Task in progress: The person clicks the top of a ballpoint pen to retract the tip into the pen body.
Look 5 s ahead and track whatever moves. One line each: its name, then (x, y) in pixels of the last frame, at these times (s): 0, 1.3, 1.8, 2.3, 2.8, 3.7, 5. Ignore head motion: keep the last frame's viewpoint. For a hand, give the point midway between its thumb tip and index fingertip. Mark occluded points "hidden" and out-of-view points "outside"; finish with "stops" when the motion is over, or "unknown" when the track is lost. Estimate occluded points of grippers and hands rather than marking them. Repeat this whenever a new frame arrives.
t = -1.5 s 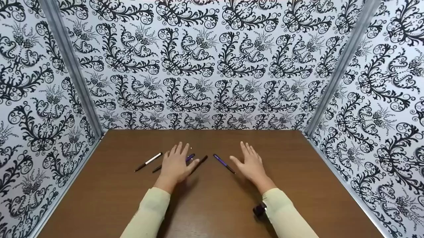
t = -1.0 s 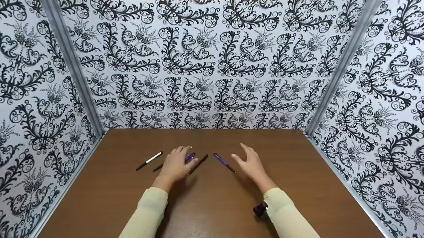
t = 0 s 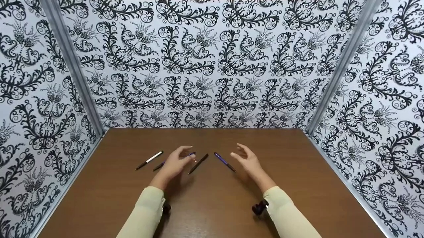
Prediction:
left hand: (195, 154) (186, 162) (177, 163) (168, 164) (161, 164) (154, 160) (146, 161)
right hand: (236, 151) (229, 152) (222, 153) (214, 152) (205, 153) (195, 149) (182, 149)

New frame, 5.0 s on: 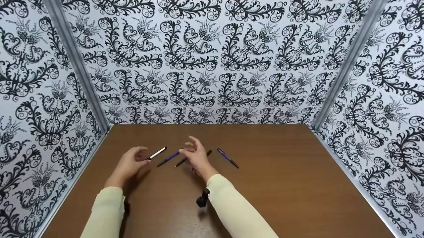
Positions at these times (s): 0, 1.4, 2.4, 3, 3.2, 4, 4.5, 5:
white and black ballpoint pen: (153, 156) (153, 156) (150, 153) (151, 149) (153, 146) (163, 141) (174, 140) (187, 140)
left hand: (150, 157) (152, 158) (154, 160) (155, 156) (158, 152) (174, 147) (185, 147) (195, 148)
right hand: (185, 145) (175, 147) (176, 148) (175, 147) (177, 145) (187, 134) (195, 131) (202, 131)

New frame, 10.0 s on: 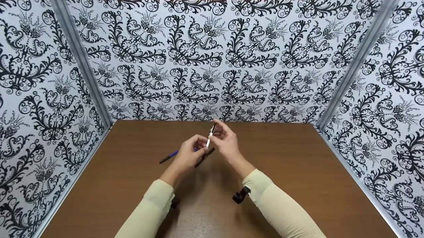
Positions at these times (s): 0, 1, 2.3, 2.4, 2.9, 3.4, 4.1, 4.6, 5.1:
white and black ballpoint pen: (209, 142) (204, 142) (184, 144) (182, 144) (173, 144) (168, 144) (161, 145) (157, 145) (156, 146)
left hand: (209, 147) (204, 147) (184, 149) (182, 149) (173, 148) (167, 148) (160, 148) (157, 148) (156, 149)
right hand: (213, 130) (216, 133) (219, 142) (219, 144) (220, 146) (221, 148) (223, 149) stops

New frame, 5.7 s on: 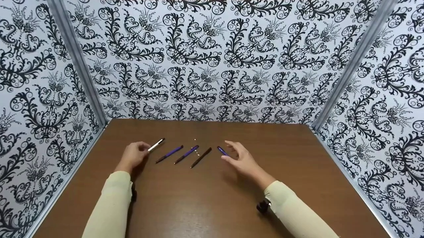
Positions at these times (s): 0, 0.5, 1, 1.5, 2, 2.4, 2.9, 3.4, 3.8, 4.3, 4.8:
white and black ballpoint pen: (151, 149) (150, 151) (151, 151) (140, 157) stops
left hand: (150, 152) (150, 154) (150, 155) (151, 152) (157, 149) (166, 149) (171, 150) (173, 152) (172, 153) (172, 154) (171, 157)
right hand: (224, 151) (226, 151) (226, 151) (226, 151) (227, 150) (226, 148) (220, 144) (216, 141) (211, 141) (207, 141) (206, 142)

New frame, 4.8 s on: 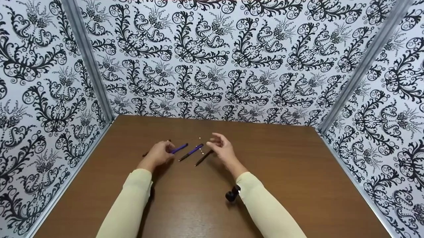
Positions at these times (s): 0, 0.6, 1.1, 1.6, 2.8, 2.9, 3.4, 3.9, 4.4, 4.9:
blue ballpoint pen with black ends: (174, 151) (174, 152) (174, 152) (176, 149) (196, 144) (196, 144) (202, 145) (203, 145) stops
left hand: (176, 154) (175, 154) (174, 154) (176, 151) (196, 147) (197, 147) (201, 148) (203, 149) stops

